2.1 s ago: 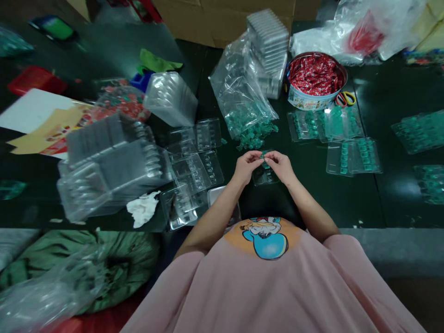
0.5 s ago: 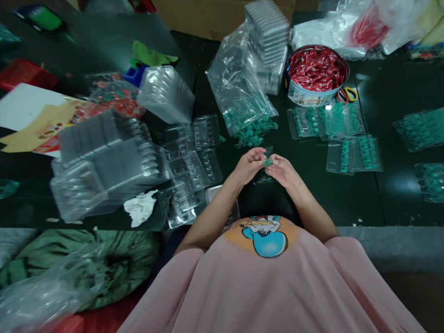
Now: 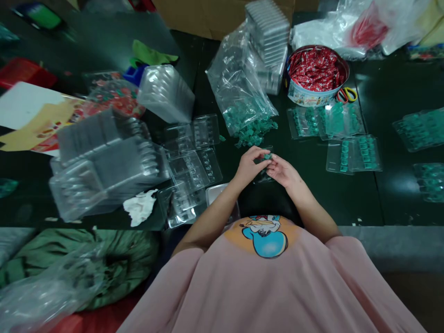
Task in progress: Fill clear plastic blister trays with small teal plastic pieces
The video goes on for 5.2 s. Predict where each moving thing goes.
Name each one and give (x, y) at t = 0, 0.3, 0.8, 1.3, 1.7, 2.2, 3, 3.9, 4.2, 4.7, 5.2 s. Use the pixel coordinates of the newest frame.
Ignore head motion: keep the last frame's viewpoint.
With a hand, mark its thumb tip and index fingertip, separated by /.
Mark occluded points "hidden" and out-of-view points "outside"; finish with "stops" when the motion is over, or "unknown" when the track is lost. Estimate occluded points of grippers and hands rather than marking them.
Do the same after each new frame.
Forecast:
small teal plastic piece: (267, 157) (263, 152) (268, 171) hidden hidden hidden hidden hidden hidden hidden hidden
small teal plastic piece: hidden hidden hidden hidden (275, 126) (276, 127) (268, 153) (267, 165) (266, 165) (268, 163) (270, 161)
left hand: (270, 162)/(271, 154) (263, 157)/(266, 149) (269, 173)/(273, 170) (269, 173)/(272, 169) (271, 170)/(273, 172) (270, 170)/(272, 170) (268, 156)/(267, 150) (267, 167)/(263, 163) (267, 171)/(262, 165) (271, 168)/(270, 160) (271, 165)/(272, 157)
right hand: (272, 156)/(272, 158) (280, 152)/(280, 150) (286, 155)/(286, 154) (284, 155)/(284, 154) (282, 156)/(282, 156) (276, 135)/(275, 128) (269, 153)/(269, 152) (266, 163)/(272, 162) (265, 166)/(273, 164) (270, 162)/(277, 162) (278, 160)/(283, 160)

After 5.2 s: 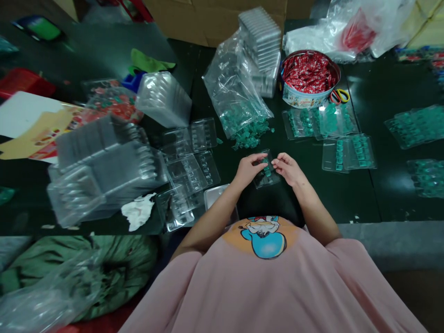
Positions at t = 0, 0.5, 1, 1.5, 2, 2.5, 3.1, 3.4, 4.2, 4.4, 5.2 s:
clear blister tray with a row of teal pieces: (264, 170) (263, 166) (262, 164) (261, 162) (262, 160) (262, 161) (316, 159) (337, 156) (344, 155) stops
clear blister tray: (203, 134) (203, 134) (203, 134) (203, 134) (203, 134) (203, 134) (203, 134) (203, 134) (203, 134) (204, 137) (252, 165)
small teal plastic piece: (266, 161) (271, 178) hidden hidden hidden hidden hidden hidden hidden hidden hidden
left hand: (268, 166)/(268, 158) (273, 182)/(275, 179) (271, 178)/(273, 175) (272, 174)/(274, 172) (272, 176)/(274, 172) (271, 176)/(272, 175) (286, 190)/(290, 186) (272, 181)/(275, 178) (180, 118)/(180, 118) (219, 146)/(212, 141) (259, 184)/(259, 185)
right hand: (274, 161)/(279, 160) (281, 163)/(285, 163) (279, 165)/(283, 166) (277, 171)/(277, 170) (277, 172)/(275, 171) (277, 170)/(274, 170) (329, 155)/(324, 149) (346, 152)/(345, 147) (290, 158)/(287, 156) (277, 165)/(273, 164) (277, 160)/(273, 159)

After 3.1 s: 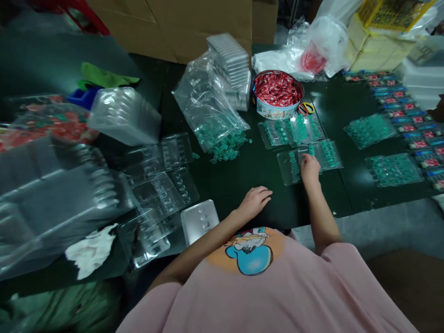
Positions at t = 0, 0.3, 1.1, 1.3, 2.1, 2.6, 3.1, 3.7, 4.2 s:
clear blister tray with a row of teal pieces: (293, 166) (311, 161) (317, 159) stops
clear blister tray: (176, 150) (176, 150) (176, 150) (179, 154) (233, 178) (240, 182) stops
small teal plastic piece: hidden hidden hidden hidden (194, 157) (198, 152) (215, 161) (233, 171) (235, 175)
left hand: (270, 198)/(273, 194) (255, 192)/(258, 188) (149, 136)/(149, 136) (196, 162)/(189, 158) (242, 197)/(243, 197) (200, 159)/(205, 156) (214, 164)/(214, 158) (237, 176)/(234, 172) (235, 178)/(234, 177)
right hand: (304, 161)/(300, 156) (318, 157)/(317, 152) (270, 167)/(267, 166) (258, 175)/(254, 175) (258, 170)/(254, 170) (255, 151)/(252, 151) (243, 163)/(240, 161) (236, 172)/(238, 171) (238, 173)/(243, 177)

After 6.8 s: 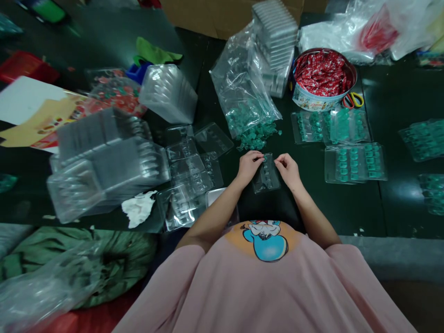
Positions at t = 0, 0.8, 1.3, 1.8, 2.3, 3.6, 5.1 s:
small teal plastic piece: hidden hidden hidden (280, 132) (280, 135) (275, 167) (267, 167)
left hand: (263, 159)/(265, 157) (268, 168)/(269, 159) (265, 156)/(267, 151) (264, 158)/(268, 155) (268, 162)/(268, 161) (262, 166)/(264, 164) (266, 169)/(267, 164)
right hand: (276, 161)/(277, 163) (269, 161)/(270, 158) (271, 150)/(274, 150) (277, 153)/(278, 153) (280, 135)/(275, 131) (276, 167)/(276, 165) (270, 169)/(265, 166)

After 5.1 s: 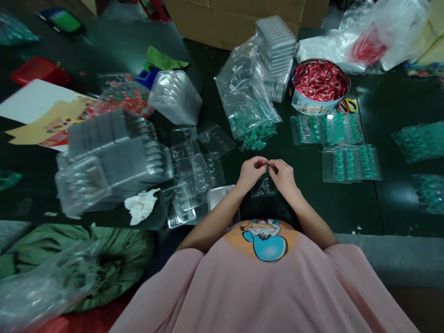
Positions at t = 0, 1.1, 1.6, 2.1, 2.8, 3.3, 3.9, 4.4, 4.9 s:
small teal plastic piece: (267, 165) (266, 166) (265, 165) (268, 165) (281, 166) (276, 168) (272, 171) (268, 165) (266, 169)
left hand: (266, 167)/(267, 163) (265, 168)/(265, 169) (266, 161)/(263, 165) (256, 157)/(257, 161) (265, 127)/(266, 133) (193, 71)/(191, 81) (77, 35)/(61, 36) (173, 101)/(173, 105) (272, 178)/(275, 172)
right hand: (270, 168)/(265, 165) (268, 170)/(268, 168) (268, 166)/(268, 168) (270, 165)/(272, 167) (283, 168)/(284, 169) (279, 169)/(280, 171) (276, 171)/(277, 173) (271, 167)/(273, 169) (270, 172)/(270, 173)

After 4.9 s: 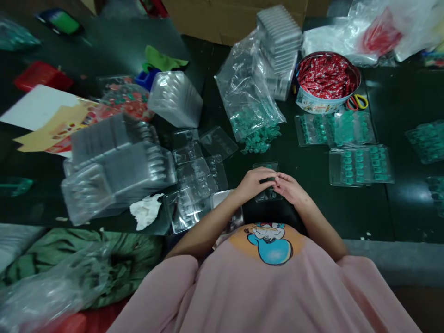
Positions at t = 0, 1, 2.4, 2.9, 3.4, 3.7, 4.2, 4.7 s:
left hand: (277, 183)/(280, 178) (271, 187)/(273, 179) (272, 175)/(273, 173) (272, 175)/(273, 170) (261, 168)/(259, 171) (179, 114)/(177, 120) (150, 117)/(140, 111) (253, 160)/(255, 154)
right hand: (275, 178)/(275, 178) (271, 184)/(270, 185) (305, 167)/(304, 164) (296, 167)/(294, 169) (262, 172)/(255, 169) (264, 172)/(256, 164) (272, 155)/(268, 148) (273, 154)/(272, 150)

